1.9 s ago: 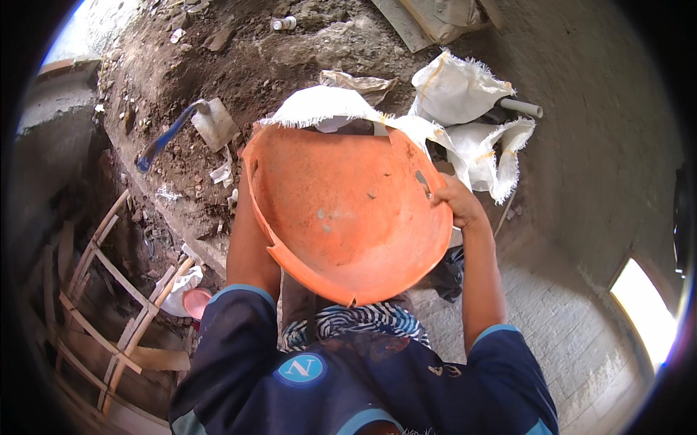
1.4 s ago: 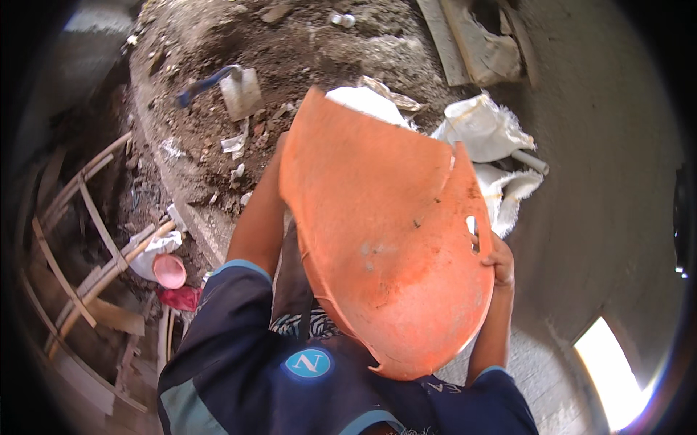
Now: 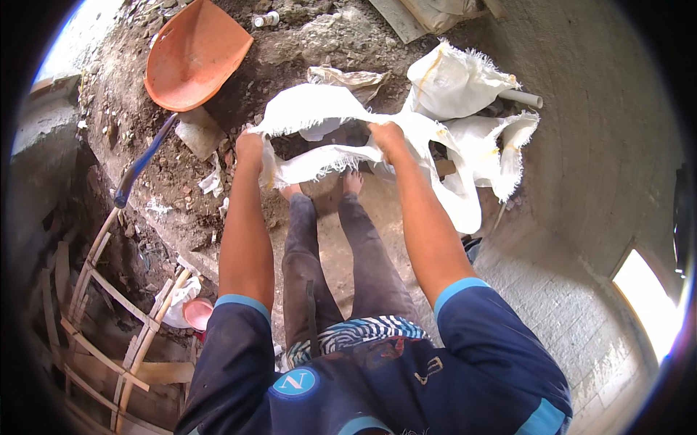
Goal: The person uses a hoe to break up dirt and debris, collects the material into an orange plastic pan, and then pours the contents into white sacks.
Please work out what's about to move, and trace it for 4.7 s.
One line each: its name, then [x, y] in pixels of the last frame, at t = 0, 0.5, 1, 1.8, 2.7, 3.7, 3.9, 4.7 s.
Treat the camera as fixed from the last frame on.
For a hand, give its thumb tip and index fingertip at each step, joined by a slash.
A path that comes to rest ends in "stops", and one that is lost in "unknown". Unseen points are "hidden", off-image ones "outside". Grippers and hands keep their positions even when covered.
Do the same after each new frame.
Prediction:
white woven sack: [316, 130] [326, 169] [331, 169] [327, 250] [364, 211] [371, 205] stops
left hand: [259, 134]/[257, 133] [272, 203]/[278, 199] [284, 206]/[283, 196] [256, 282]/[246, 259] [354, 194]/[347, 184] [304, 324]/[289, 323] [353, 320]/[347, 321] [324, 325]/[319, 322]
right hand: [371, 126]/[374, 134] [381, 192]/[381, 196] [383, 206]/[381, 206] [383, 315]/[379, 307] [407, 229]/[405, 229] [447, 296]/[446, 298] [464, 309]/[460, 312] [466, 293]/[464, 290]

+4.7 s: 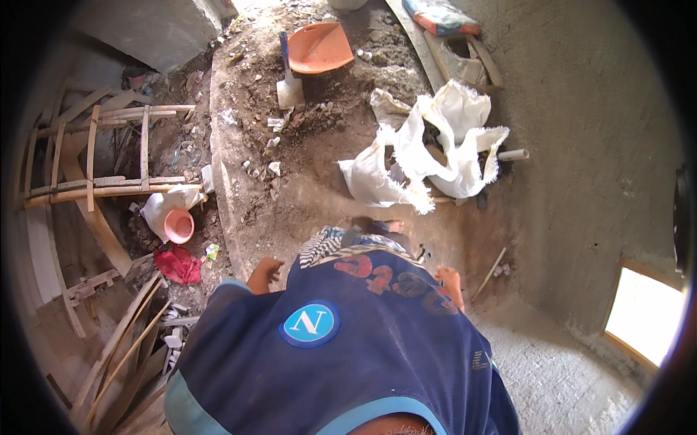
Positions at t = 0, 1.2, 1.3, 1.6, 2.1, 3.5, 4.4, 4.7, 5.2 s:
left hand: [286, 259]/[281, 263] [304, 230]/[295, 234] [301, 229]/[293, 234] [296, 229]/[288, 234] [323, 250]/[314, 242] [364, 253]/[358, 263] [338, 258]/[333, 265] [314, 267]/[310, 277] [289, 272]/[290, 278]
right hand: [438, 266]/[436, 269] [420, 274]/[420, 275] [418, 273]/[419, 273] [425, 263]/[426, 263] [448, 262]/[450, 261] [479, 254]/[476, 258] [459, 251]/[459, 254] [440, 244]/[438, 247] [414, 253]/[417, 253]

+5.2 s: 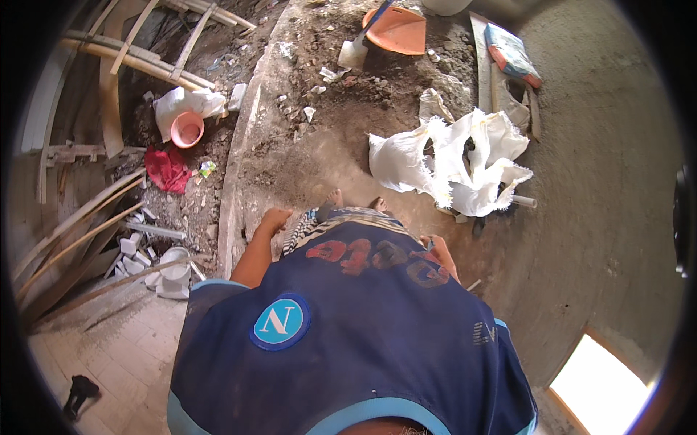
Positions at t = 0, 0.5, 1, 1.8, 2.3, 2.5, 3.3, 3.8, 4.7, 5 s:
left hand: [292, 211]/[287, 218] [294, 202]/[277, 197] [300, 209]/[293, 207] [283, 215]/[277, 217] [299, 183]/[294, 186] [277, 184]/[273, 187] [315, 51]/[308, 58] [394, 13]/[382, 8] [376, 23]/[369, 21] [373, 19]/[364, 16]
right hand: [419, 240]/[421, 242] [422, 232]/[423, 232] [416, 229]/[418, 233] [419, 240]/[418, 244] [418, 211]/[419, 216] [423, 170]/[422, 176] [436, 155]/[435, 162] [460, 122]/[458, 131] [415, 43]/[417, 43] [397, 64]/[397, 59]

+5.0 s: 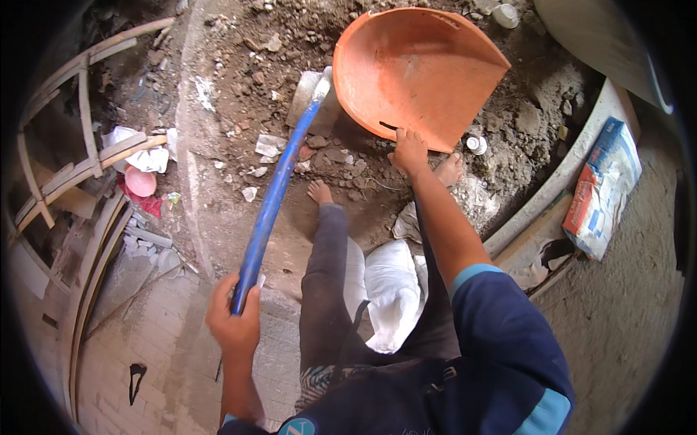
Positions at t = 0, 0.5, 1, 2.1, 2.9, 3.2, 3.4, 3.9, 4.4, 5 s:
orange plastic pan: [416, 76] [425, 72] [545, 120] [529, 133] stops
blue-handled hoe: [285, 169] [292, 153] [288, 148] [285, 142] [298, 140] [305, 130] [316, 136] [307, 116] [313, 126] [335, 115]
left hand: [252, 292]/[236, 279] [248, 286]/[235, 274] [251, 269]/[236, 257] [248, 251]/[244, 245] [261, 250]/[258, 246] [283, 245]/[279, 242] [324, 249]/[319, 247] [316, 225]/[309, 224] [315, 252]/[322, 251] [358, 252]/[362, 247]
right hand: [392, 154]/[401, 134] [421, 140]/[424, 134] [573, 168]/[577, 169] [462, 316]/[469, 308] unknown

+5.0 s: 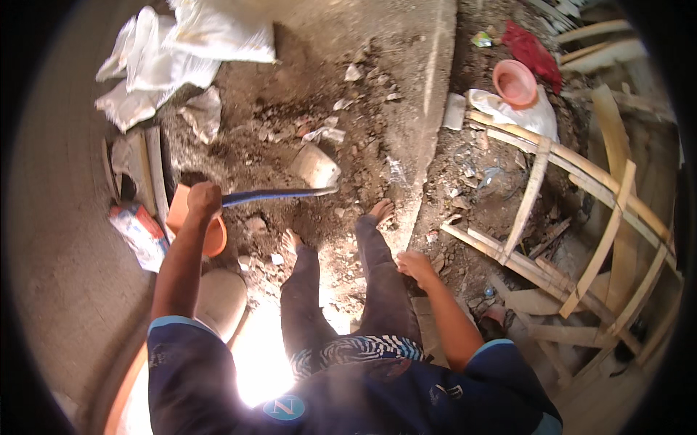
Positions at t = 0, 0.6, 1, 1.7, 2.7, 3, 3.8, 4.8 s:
blue-handled hoe: [281, 194] [301, 212] [297, 184] [324, 202] [332, 201] [330, 204] [339, 224] [283, 185]
left hand: [212, 200]/[213, 201] [242, 289]/[239, 284] [304, 288]/[300, 285] [354, 299]/[351, 298] [362, 299]/[359, 300] [366, 308]/[362, 306] [374, 317]/[371, 316] [335, 280]/[333, 280]
right hand: [399, 257]/[398, 260] [284, 215]/[284, 221] [284, 207]/[290, 201] [324, 228]/[330, 222] [330, 235]/[336, 229] [329, 243]/[333, 233] [338, 263]/[345, 254] [285, 217]/[288, 205]

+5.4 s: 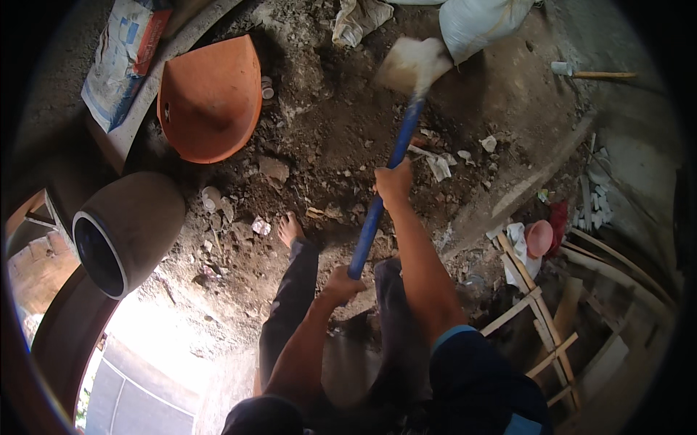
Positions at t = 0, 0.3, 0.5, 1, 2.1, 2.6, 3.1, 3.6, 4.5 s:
blue-handled hoe: [399, 152] [444, 67] [401, 96] [438, 72] [392, 87] [365, 217] [450, 153] [382, 196] [436, 180]
left hand: [362, 282]/[357, 281] [373, 195]/[369, 191] [368, 231]/[363, 231] [376, 210]/[371, 208] [371, 238]/[367, 241] [363, 344]/[358, 343] [406, 278]/[397, 273] [352, 332]/[346, 331] [391, 296]/[386, 298]
right hand: [383, 165]/[398, 156] [419, 75]/[434, 75] [387, 116]/[397, 113] [407, 92]/[426, 89] [375, 123]/[389, 115] [361, 250]/[368, 242] [429, 175]/[437, 170] [367, 222]/[374, 217] [418, 191]/[422, 192]

